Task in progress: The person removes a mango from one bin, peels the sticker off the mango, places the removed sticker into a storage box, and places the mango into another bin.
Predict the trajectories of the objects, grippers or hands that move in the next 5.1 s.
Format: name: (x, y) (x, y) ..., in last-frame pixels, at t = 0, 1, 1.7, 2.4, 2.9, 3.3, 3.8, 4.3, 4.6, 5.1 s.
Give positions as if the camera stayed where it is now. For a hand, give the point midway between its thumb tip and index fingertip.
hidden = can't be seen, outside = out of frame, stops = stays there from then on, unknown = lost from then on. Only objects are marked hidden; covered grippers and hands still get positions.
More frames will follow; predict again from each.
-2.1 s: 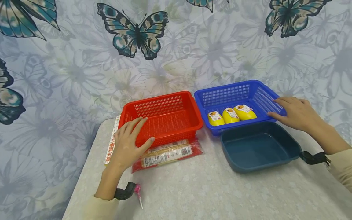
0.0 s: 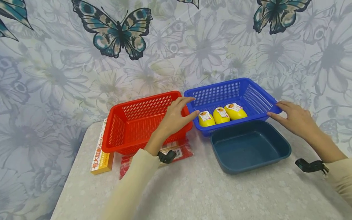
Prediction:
yellow mango: (236, 112) (236, 112) (236, 112) (236, 112) (236, 112) (236, 112) (240, 112) (235, 104) (232, 104) (222, 111)
white printed fruit sticker: (234, 108) (234, 108) (234, 108) (234, 108) (234, 108) (234, 108) (237, 107) (230, 99) (226, 99) (217, 105)
left hand: (193, 105) (215, 95) (219, 94) (231, 98) (229, 103) (230, 111) (230, 109) (224, 103) (221, 103) (211, 110)

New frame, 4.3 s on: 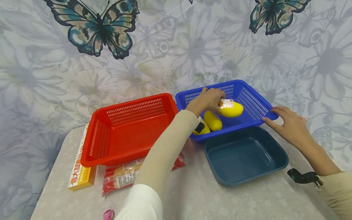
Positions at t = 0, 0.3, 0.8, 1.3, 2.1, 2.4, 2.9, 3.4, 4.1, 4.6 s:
yellow mango: (230, 109) (228, 110) (218, 119) (211, 126) (184, 152) (178, 160) (168, 178) (162, 192) (156, 204) (155, 204)
white printed fruit sticker: (225, 103) (222, 104) (212, 112) (203, 119) (175, 146) (169, 153) (158, 171) (153, 186) (148, 195) (150, 194)
left hand: (219, 107) (216, 108) (206, 116) (198, 123) (172, 147) (166, 155) (156, 172) (151, 186) (145, 196) (145, 194)

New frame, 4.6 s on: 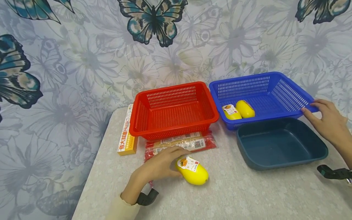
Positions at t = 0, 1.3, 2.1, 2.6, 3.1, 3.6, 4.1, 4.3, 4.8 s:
white printed fruit sticker: (189, 163) (194, 162) stops
left hand: (182, 165) (187, 164) stops
right hand: (303, 107) (259, 121) (200, 153) (194, 156) (195, 155) stops

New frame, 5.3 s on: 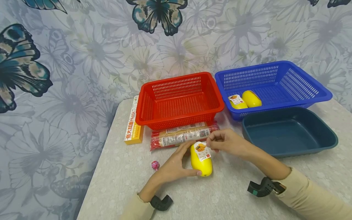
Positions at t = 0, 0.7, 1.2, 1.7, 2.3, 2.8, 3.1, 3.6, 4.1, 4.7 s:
white printed fruit sticker: (202, 151) (209, 140) (219, 135) (230, 132) (241, 129) (252, 127) (257, 127) (266, 124) (259, 123) (265, 143)
right hand: (203, 145) (211, 134) (221, 130) (233, 127) (244, 123) (255, 121) (260, 121) (266, 123) stops

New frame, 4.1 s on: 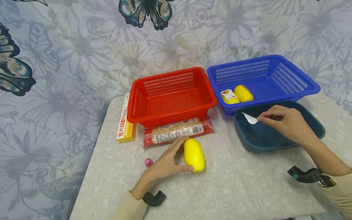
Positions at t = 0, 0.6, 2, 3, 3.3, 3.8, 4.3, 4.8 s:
yellow mango: (194, 155) (194, 155) (194, 157) (187, 140) (181, 118) (181, 90) (185, 74) (187, 71)
white printed fruit sticker: (250, 119) (254, 138) stops
left hand: (186, 152) (186, 152) (189, 155) (181, 139) (175, 118) (175, 89) (179, 72) (183, 69)
right hand: (255, 120) (255, 118) (207, 104) (207, 106) stops

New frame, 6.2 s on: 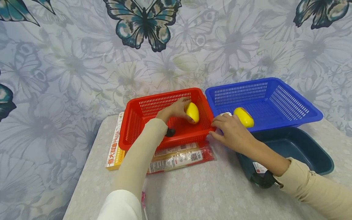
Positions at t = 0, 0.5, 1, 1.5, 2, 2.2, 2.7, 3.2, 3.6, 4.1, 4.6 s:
left hand: (188, 110) (188, 110) (182, 107) (176, 104) (160, 109) (151, 114) (124, 129) (113, 143) (116, 148) stops
right hand: (206, 131) (205, 132) (206, 132) (205, 133) (205, 134) (205, 135) (205, 135) (204, 136) (204, 136) (205, 135) (215, 131)

